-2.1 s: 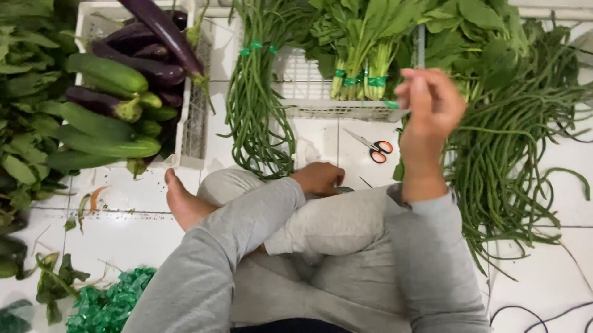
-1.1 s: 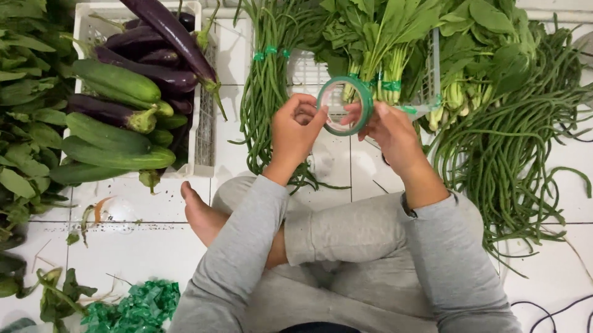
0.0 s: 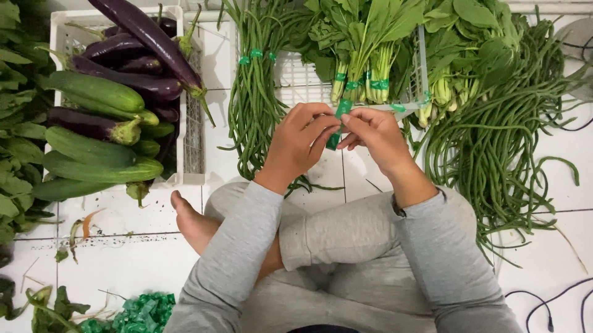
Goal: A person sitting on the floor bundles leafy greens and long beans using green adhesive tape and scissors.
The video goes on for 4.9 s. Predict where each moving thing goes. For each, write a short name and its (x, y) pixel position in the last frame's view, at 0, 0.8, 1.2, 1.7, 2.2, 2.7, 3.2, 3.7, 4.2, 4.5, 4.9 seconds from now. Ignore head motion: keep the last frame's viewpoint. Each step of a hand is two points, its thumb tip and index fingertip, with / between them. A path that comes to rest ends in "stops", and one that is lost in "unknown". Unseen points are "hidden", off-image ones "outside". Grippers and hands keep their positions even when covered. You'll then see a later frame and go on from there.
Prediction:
green tape roll: (339, 124) (342, 115) (317, 108) stops
left hand: (335, 123)/(340, 124) (344, 145)/(337, 125) (341, 129)/(328, 118) (338, 126)/(327, 124) (337, 126)/(327, 128) (338, 127)/(329, 126) (337, 127)/(330, 126) (339, 127)/(328, 124) (338, 128)/(329, 124) stops
right hand: (346, 118)/(345, 127) (354, 116)/(342, 111) (345, 124)/(345, 110) (340, 125)/(343, 117) (340, 124)/(346, 116) (344, 122)/(348, 119) (346, 119)/(348, 118) (342, 121)/(349, 114) (346, 118)/(347, 116) (345, 117)/(343, 120) (341, 118)/(343, 112)

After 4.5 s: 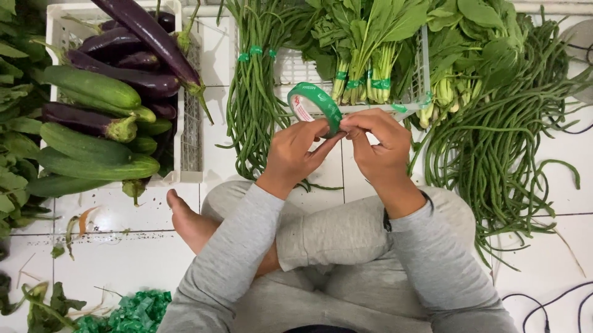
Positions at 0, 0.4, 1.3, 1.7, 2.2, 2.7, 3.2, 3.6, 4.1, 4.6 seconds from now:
green tape roll: (314, 110) (318, 107) (316, 108) (316, 107) (320, 109) (313, 106) (318, 106) (322, 107) (325, 107) (338, 104)
left hand: (338, 130)/(328, 123) (340, 128)/(330, 120) (338, 126)/(331, 122) (334, 122)/(332, 117) (336, 124)/(336, 121) (336, 123)/(329, 116) (339, 125)/(332, 122) (333, 119)/(339, 121) (342, 126)/(339, 123) (341, 138)/(332, 110)
right hand: (347, 118)/(344, 120) (343, 119)/(344, 112) (347, 118)/(346, 111) (350, 116)/(351, 112) (353, 115)/(353, 115) (345, 114)/(346, 104) (349, 117)/(351, 115) (357, 116)/(356, 121) (361, 110)/(358, 120) (368, 109)/(362, 90)

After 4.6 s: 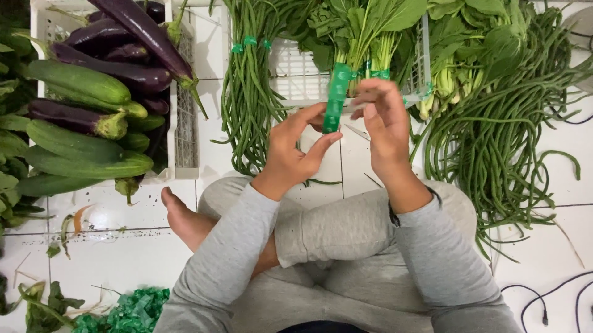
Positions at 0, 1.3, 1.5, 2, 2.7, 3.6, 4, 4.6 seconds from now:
green tape roll: (336, 98) (355, 137) (357, 136) (360, 133) (354, 120) stops
left hand: (340, 133)/(330, 105) (339, 150)/(337, 139) (340, 149)/(338, 138) (340, 147)/(335, 139) (328, 131)/(326, 119) (313, 116)/(320, 124) (312, 116)/(317, 126) (312, 118)/(315, 120)
right hand: (368, 104)/(362, 83) (368, 156)/(369, 132) (369, 155)/(371, 131) (371, 153)/(372, 129) (358, 136)/(367, 118) (340, 132)/(357, 118) (341, 132)/(356, 119) (338, 138)/(350, 125)

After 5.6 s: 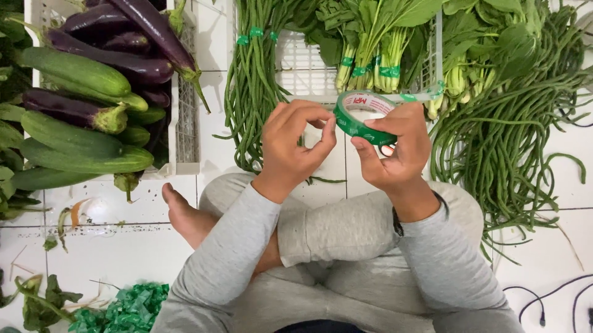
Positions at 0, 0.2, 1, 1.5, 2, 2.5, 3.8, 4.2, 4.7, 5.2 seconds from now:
green tape roll: (367, 117) (369, 119) (370, 118) (367, 116) (364, 110) (359, 122) (352, 158) (347, 150) stops
left hand: (329, 114)/(333, 115) (326, 114)/(330, 114) (332, 111)/(331, 112) (324, 109)/(328, 113) (321, 102)/(309, 96) (301, 100)/(308, 97) (328, 130)/(315, 117) (303, 154)/(301, 143) (314, 144)/(305, 141) (317, 145)/(309, 143)
right hand: (353, 134)/(368, 121) (359, 134)/(371, 122) (362, 131)/(373, 120) (370, 129)/(376, 116) (363, 108)/(369, 101) (360, 108)/(358, 105) (332, 135)/(331, 131) (346, 129)/(340, 128) (480, 114)/(484, 112) (566, 123)/(591, 107)

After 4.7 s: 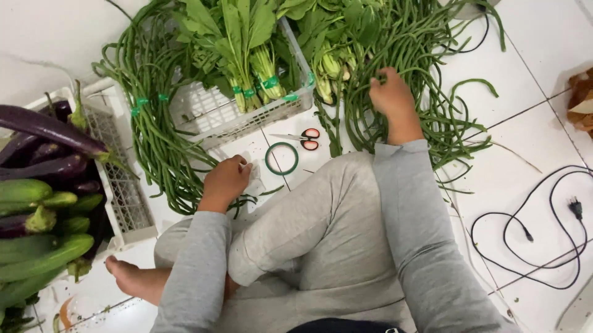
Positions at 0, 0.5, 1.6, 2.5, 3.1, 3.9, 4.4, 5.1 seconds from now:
bunch of long beans: hidden hidden hidden hidden hidden hidden (410, 62) (428, 39)
right hand: (377, 77)/(384, 73) (418, 58)/(421, 39) (400, 65)/(406, 47) (388, 81)/(390, 61) (413, 40)/(408, 53) (386, 51)/(420, 35) (394, 71)/(404, 74) (426, 31)/(423, 28)

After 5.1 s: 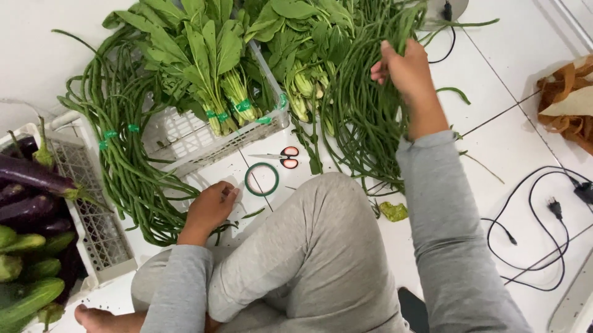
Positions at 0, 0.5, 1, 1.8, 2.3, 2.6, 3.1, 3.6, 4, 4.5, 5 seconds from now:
green tape roll: (261, 179) (261, 179) (261, 179) (261, 179) (261, 179) (261, 179) (268, 178) (260, 185) (262, 182) (242, 200) (254, 253)
bunch of long beans: (394, 51) hidden hidden (182, 167) (191, 173) (180, 171) (181, 182) (183, 210) (171, 212) (152, 223) (121, 309)
left hand: (235, 193)/(232, 193) (235, 190)/(233, 187) (193, 172)/(195, 156) (188, 190)/(175, 176) (195, 174)/(207, 177) (184, 167)/(196, 166) (186, 180)/(196, 184) (190, 207)/(198, 209) (179, 209)/(191, 212) (157, 224)/(185, 216) (123, 314)/(161, 293)

